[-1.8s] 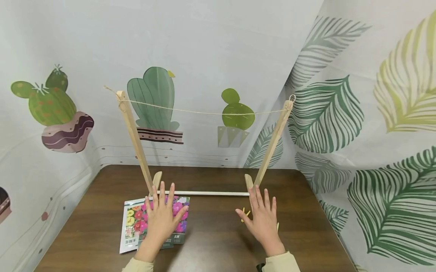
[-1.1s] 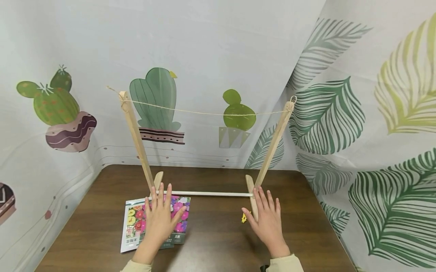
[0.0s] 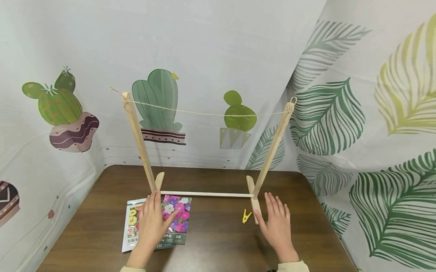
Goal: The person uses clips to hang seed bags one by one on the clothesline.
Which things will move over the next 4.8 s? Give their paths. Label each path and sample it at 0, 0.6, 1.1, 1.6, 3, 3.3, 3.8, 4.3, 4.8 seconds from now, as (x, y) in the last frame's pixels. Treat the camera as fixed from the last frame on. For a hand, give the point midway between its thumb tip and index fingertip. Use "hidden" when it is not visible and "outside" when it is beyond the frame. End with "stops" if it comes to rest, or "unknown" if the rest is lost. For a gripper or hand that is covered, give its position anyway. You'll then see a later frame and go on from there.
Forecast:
left hand: (169, 202) (164, 207) (162, 211) (160, 215) (162, 222) (162, 223) (164, 225) stops
right hand: (262, 203) (267, 205) (271, 207) (275, 210) (279, 225) stops

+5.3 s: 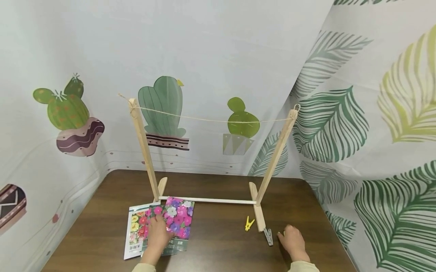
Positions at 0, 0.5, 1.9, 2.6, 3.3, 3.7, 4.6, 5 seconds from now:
seed packet with pink, purple and white flowers: (176, 223) (173, 220) (169, 213) (165, 206) (163, 197) (161, 191) (161, 182) (160, 176)
green clip: (283, 229) (285, 227) (281, 212) (271, 204) (259, 195) (250, 187) (236, 176) (229, 170)
left hand: (167, 228) (162, 223) (153, 210) (148, 203) (144, 194) (142, 190) (139, 182) (137, 177)
right hand: (283, 236) (284, 230) (280, 214) (270, 206) (257, 195) (248, 189) (234, 176) (227, 171)

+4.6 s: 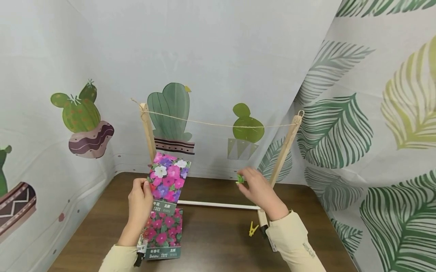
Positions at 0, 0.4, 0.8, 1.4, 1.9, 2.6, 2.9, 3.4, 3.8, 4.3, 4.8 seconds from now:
seed packet with pink, purple and white flowers: (168, 184) (166, 178) (165, 171) (165, 161) (164, 155) (166, 149) (167, 148) (166, 146) stops
green clip: (240, 179) (234, 174) (227, 167) (217, 153) (207, 141) (186, 116) (178, 109) (171, 108) (169, 111) (170, 114) (169, 115)
left hand: (146, 183) (145, 178) (143, 173) (143, 163) (142, 156) (145, 151) (145, 150) (145, 148) stops
right hand: (238, 179) (232, 174) (226, 168) (216, 154) (206, 141) (186, 118) (177, 111) (170, 106) (169, 108) (169, 110) (169, 111)

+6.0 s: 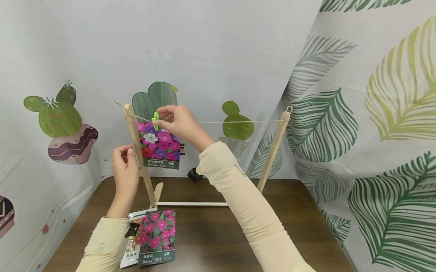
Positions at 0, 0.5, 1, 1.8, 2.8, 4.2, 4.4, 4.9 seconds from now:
left hand: (130, 148) (128, 149) (126, 152) (127, 167) (139, 192) (148, 220) (149, 223) (150, 229)
right hand: (156, 117) (162, 112) (172, 117) (206, 137) (235, 163) (249, 192) (248, 198) (248, 216)

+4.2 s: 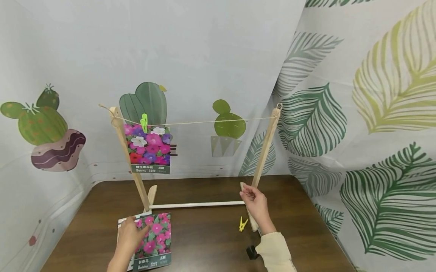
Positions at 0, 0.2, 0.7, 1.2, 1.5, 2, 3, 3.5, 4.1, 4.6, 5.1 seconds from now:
green seed packet with pink flowers: (153, 240) (153, 240) (153, 240) (153, 240) (153, 240) (153, 241) (154, 241) (155, 240) (155, 239) (156, 236) (159, 231)
yellow clip: (243, 224) (243, 224) (243, 224) (240, 224) (240, 224) hidden hidden hidden hidden (240, 220) (237, 212)
left hand: (142, 224) (143, 226) (144, 232) (144, 236) (144, 239) (141, 242) (141, 241) (140, 238) (142, 235) (143, 229) (146, 224)
right hand: (243, 191) (242, 196) (243, 214) (242, 220) (241, 223) (241, 223) (244, 222) (243, 221) (244, 215) (238, 213) (235, 207)

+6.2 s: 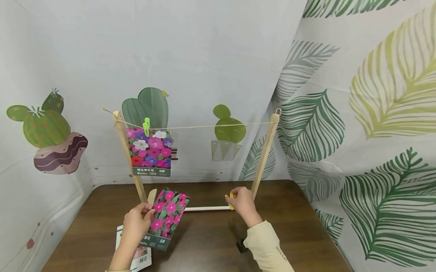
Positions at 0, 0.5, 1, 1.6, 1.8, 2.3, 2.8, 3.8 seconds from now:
green seed packet with pink flowers: (165, 219) (170, 214) (174, 208) (177, 200) (178, 197) (179, 191) (182, 185) (187, 171)
yellow clip: (232, 201) (229, 195) (227, 188) (228, 176) (228, 172) (227, 164) (226, 156) (224, 144)
left hand: (153, 211) (156, 205) (161, 199) (162, 193) (163, 191) (164, 184) (167, 181) (172, 167)
right hand: (229, 196) (229, 191) (227, 184) (227, 175) (227, 172) (226, 165) (225, 157) (224, 144)

